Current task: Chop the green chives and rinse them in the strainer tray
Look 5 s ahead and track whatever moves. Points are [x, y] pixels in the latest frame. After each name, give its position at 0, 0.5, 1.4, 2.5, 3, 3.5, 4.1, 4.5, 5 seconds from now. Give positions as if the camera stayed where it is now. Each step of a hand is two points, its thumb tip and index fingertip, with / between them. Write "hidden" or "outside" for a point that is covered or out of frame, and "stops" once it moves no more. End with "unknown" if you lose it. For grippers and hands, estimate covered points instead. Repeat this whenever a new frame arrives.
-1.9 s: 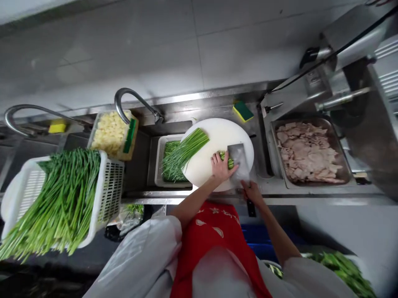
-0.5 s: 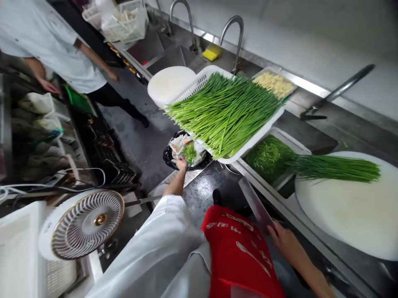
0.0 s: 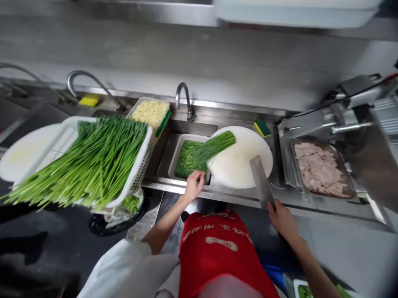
steel cleaver with black handle: [261, 180] [267, 154] [248, 145] [237, 137] [235, 146] [233, 141] [225, 146] [230, 153] [226, 151]
bunch of green chives: [213, 147] [215, 145] [221, 157] [221, 155] [223, 156] [224, 156] [225, 155] [225, 155] [232, 150]
left hand: [203, 175]/[205, 175] [233, 147]/[225, 136] [237, 150]/[230, 143] [233, 147]/[225, 142] [231, 151]/[225, 146] [232, 163]/[219, 149] [227, 162]/[220, 151] [226, 165]/[213, 153] [225, 163]/[217, 154]
right hand: [268, 203]/[268, 207] [276, 172]/[274, 175] [260, 161]/[258, 163] [247, 151]/[247, 153] [246, 159]/[246, 162] [243, 154]/[244, 156] [238, 158]/[239, 161] [246, 166]/[247, 168] [239, 161]/[241, 164]

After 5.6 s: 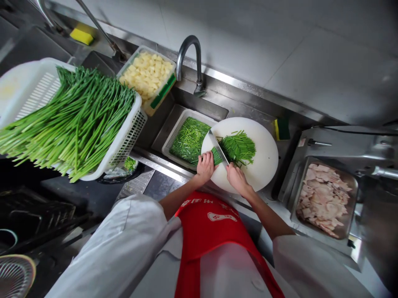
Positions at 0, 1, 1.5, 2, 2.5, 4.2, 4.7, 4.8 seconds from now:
steel cleaver with black handle: [218, 147] [226, 153] [218, 153] [212, 160] [229, 152] [247, 158] [261, 172] [253, 168]
left hand: [217, 163]/[211, 151] [222, 164]/[220, 155] [217, 167]/[218, 163] [215, 171]/[214, 167] [220, 177]/[219, 168] [239, 168]/[238, 148] [245, 172]/[243, 154] [247, 175]/[245, 156]
right hand: [229, 167]/[230, 169] [236, 170]/[238, 172] [228, 173]/[230, 174] [224, 178]/[226, 178] [238, 173]/[240, 175] [253, 181]/[251, 176] [256, 188]/[256, 192] [246, 184]/[247, 189]

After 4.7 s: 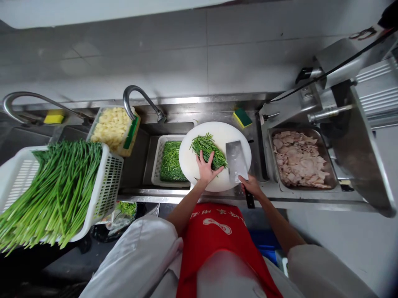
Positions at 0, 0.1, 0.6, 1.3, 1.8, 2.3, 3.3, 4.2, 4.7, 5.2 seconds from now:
steel cleaver with black handle: [236, 161] [228, 160] [191, 166] [224, 144] [187, 138] [176, 151] [215, 152] [143, 166] stops
bunch of green chives: [208, 151] [208, 150] [192, 151] [172, 158] stops
bunch of green chives: hidden hidden hidden hidden hidden hidden [29, 197] [19, 200] [31, 194] [7, 180]
left hand: [223, 167]/[214, 152] [226, 168]/[217, 153] [198, 163]/[191, 155] [184, 142]/[181, 137] [201, 142]/[194, 133] [165, 149]/[165, 148] unknown
right hand: [238, 176]/[242, 180] [228, 177]/[233, 181] [196, 178]/[201, 181] [231, 160]/[239, 165] [199, 156]/[206, 159] [199, 170]/[204, 174] [228, 169]/[230, 165] [112, 197]/[115, 195] [124, 198]/[126, 198] [97, 195]/[102, 196]

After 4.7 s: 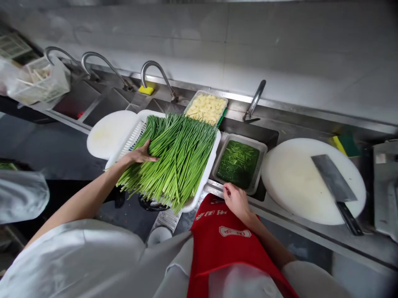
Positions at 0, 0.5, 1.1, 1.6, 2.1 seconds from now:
bunch of green chives: [143, 151] [141, 134] [88, 109] [63, 98] [48, 109]
left hand: [157, 160]/[151, 142] [139, 151]/[139, 140] [103, 151]/[97, 132] [106, 144]/[100, 132] [109, 135]/[101, 124]
right hand: [225, 189]/[223, 189] [219, 179]/[217, 180] [137, 145]/[147, 129] [102, 125]/[106, 134] [80, 133]/[90, 120]

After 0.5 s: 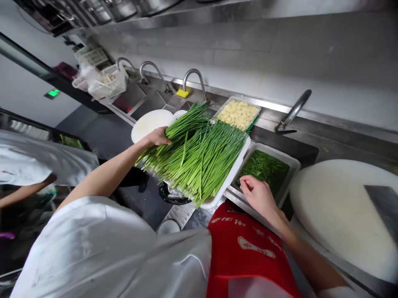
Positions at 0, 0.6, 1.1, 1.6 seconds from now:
bunch of green chives: [175, 130] [145, 105] [132, 95] [122, 102]
left hand: [171, 145]/[172, 135] [149, 139]/[146, 124] [153, 134]/[149, 124] [157, 127]/[150, 118]
right hand: [243, 184]/[240, 185] [173, 139]/[182, 127] [154, 118]/[153, 126] [139, 122]/[144, 114]

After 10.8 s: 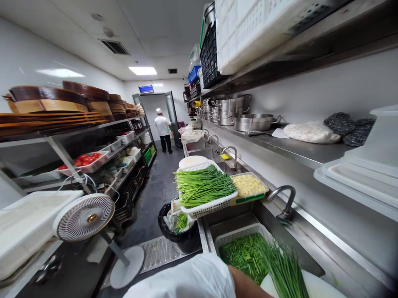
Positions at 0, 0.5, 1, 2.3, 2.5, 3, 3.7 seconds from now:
bunch of green chives: hidden hidden [287, 294] outside outside outside outside

